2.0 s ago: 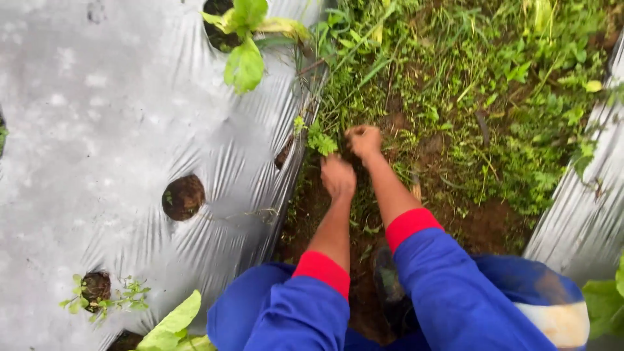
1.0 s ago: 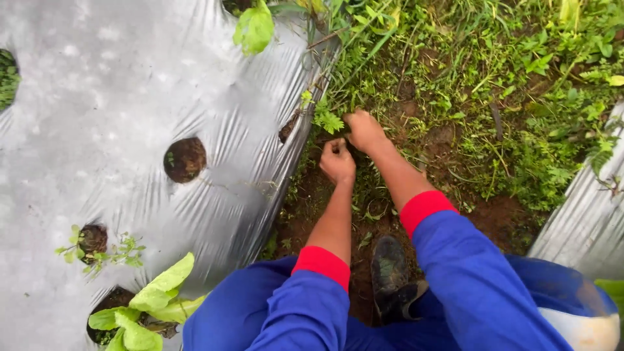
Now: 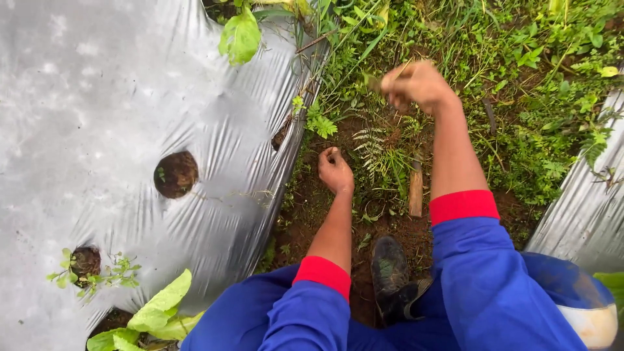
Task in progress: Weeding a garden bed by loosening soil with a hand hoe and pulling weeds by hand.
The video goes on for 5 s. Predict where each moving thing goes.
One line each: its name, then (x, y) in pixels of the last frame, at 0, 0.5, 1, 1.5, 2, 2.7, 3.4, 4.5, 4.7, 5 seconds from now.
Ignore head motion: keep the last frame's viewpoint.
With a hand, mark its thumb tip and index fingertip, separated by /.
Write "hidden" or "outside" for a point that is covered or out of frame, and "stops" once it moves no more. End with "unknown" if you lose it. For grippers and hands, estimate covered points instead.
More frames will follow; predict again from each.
leafy weed bunch with grass: (320, 122) (320, 122) (320, 122) (320, 122) (320, 122) (319, 115) (360, 136) (315, 104) (291, 109) (288, 110)
left hand: (335, 149)/(334, 150) (337, 152)/(335, 153) (379, 153)/(371, 152) (324, 157)/(334, 160) (329, 154)/(342, 159) (325, 151)/(338, 155) (326, 156)/(340, 160) (331, 156)/(341, 163) (330, 157)/(337, 162) (336, 162)/(337, 163)
right hand: (388, 88)/(383, 88) (367, 109)/(367, 100) (405, 113)/(400, 111) (342, 125)/(345, 120) (384, 161)/(390, 144) (317, 120)/(317, 121) (352, 129)/(357, 132) (316, 118)/(314, 99) (301, 116)/(296, 106) (300, 122)/(299, 113)

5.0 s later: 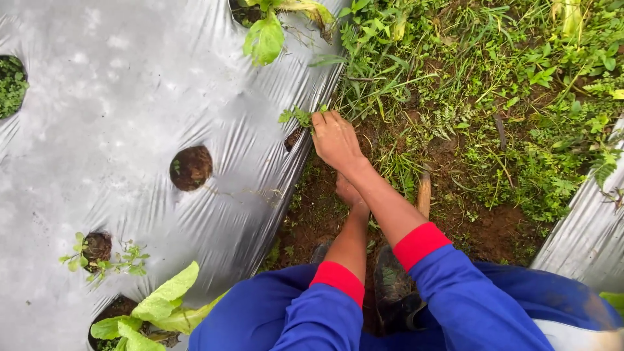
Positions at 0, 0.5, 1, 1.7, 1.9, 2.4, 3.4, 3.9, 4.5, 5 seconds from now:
leafy weed bunch with grass: (304, 117) (299, 140) (292, 155) (288, 167) (282, 145) (353, 88) (406, 144) stops
small weed tuft with soil: hidden hidden hidden hidden hidden hidden hidden (340, 120) (330, 129) (344, 113)
left hand: (347, 172)/(348, 173) (345, 168)/(347, 171) (302, 190)/(307, 193) (324, 179)/(329, 185) (353, 160)/(358, 168) (352, 161)/(358, 169) (354, 166)/(359, 176) stops
right hand: (316, 130)/(316, 121) (312, 144)/(306, 138) (293, 159)/(282, 154) (297, 167)/(295, 166) (291, 156)/(287, 159) (371, 72)/(359, 74) (336, 128)/(342, 119) (337, 129)/(341, 122) (334, 134)/(336, 126) (334, 120)/(348, 118)

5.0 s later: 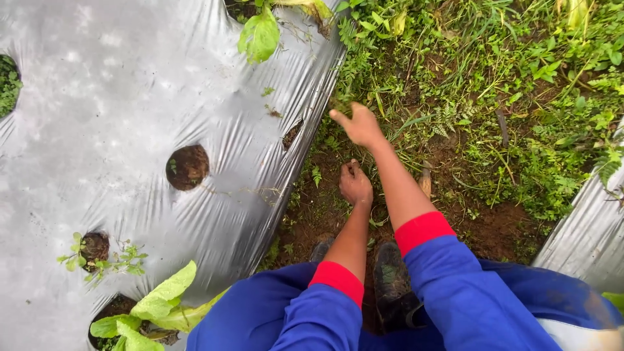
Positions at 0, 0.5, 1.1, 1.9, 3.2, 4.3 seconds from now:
small weed tuft with soil: (340, 105) (355, 109) (334, 113) (341, 119) (357, 120) hidden
right hand: (330, 113)/(345, 111) (347, 120)/(350, 120) (329, 116)/(340, 108) (341, 133)/(345, 125) (363, 125)/(365, 122) (342, 117)/(345, 101)

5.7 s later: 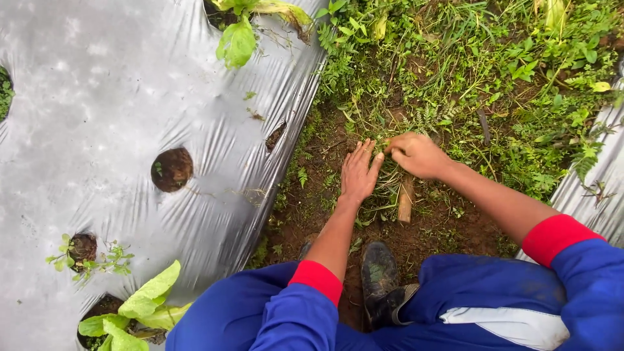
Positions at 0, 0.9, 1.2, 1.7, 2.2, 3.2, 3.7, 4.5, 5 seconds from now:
left hand: (382, 155)/(375, 143) (391, 198)/(374, 143) (390, 196)/(375, 142) (393, 195)/(375, 143) stops
right hand: (394, 152)/(387, 151) (387, 105)/(384, 100) (382, 97)/(386, 89) (379, 110)/(385, 118) (359, 112)/(373, 101) (422, 75)/(420, 83) (385, 82)/(382, 73) (373, 92)/(375, 77) (397, 105)/(388, 107)

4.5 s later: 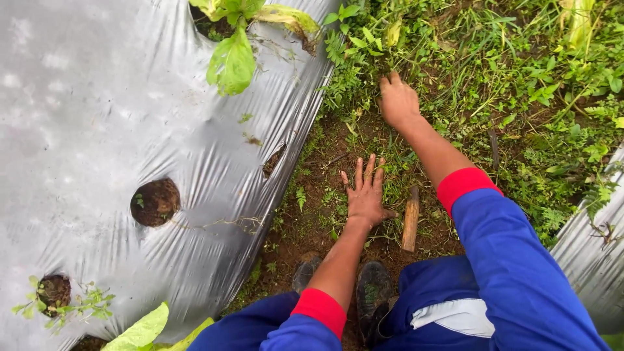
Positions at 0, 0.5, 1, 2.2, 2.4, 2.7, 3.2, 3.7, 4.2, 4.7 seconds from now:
small green weed sprigs: hidden hidden hidden hidden hidden hidden hidden (372, 87) (365, 131) (368, 104)
right hand: (381, 102)/(384, 86) (408, 122)/(397, 122) (396, 114)/(394, 104) (371, 129)/(371, 123) (370, 156)/(382, 159) (374, 111)/(389, 86) (379, 123)/(375, 120) (382, 98)/(375, 98) (369, 130)/(360, 124) (356, 118)/(371, 100)

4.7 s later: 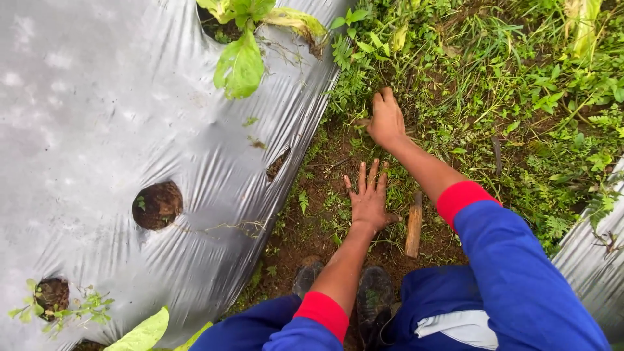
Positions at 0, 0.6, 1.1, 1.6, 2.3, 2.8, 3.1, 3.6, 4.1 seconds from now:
hand hoe with wooden handle: (414, 220) (414, 220) (414, 220) (414, 220) (414, 220) (414, 220) (414, 220) (420, 230) (473, 202)
small green weed sprigs: (371, 109) (388, 102) (383, 120) (397, 165) (386, 184) hidden hidden hidden hidden
tangled clump of weeds: hidden hidden hidden hidden hidden (372, 159) (367, 157) (401, 155) (399, 160)
left hand: (402, 220)/(384, 170) (404, 218)/(385, 164) (403, 219)/(384, 166) (400, 223)/(379, 169) (396, 230)/(363, 183) (386, 167)/(366, 166) (385, 144)/(365, 137) (403, 130)/(380, 121) (397, 152)/(381, 145)
right hand: (359, 123)/(374, 105) (378, 105)/(392, 81) (390, 122)/(387, 119) (404, 163)/(394, 160) (375, 145)/(371, 127) (388, 169)/(378, 157) (421, 191)/(440, 221) (411, 230)/(414, 216) (468, 214)/(467, 211)

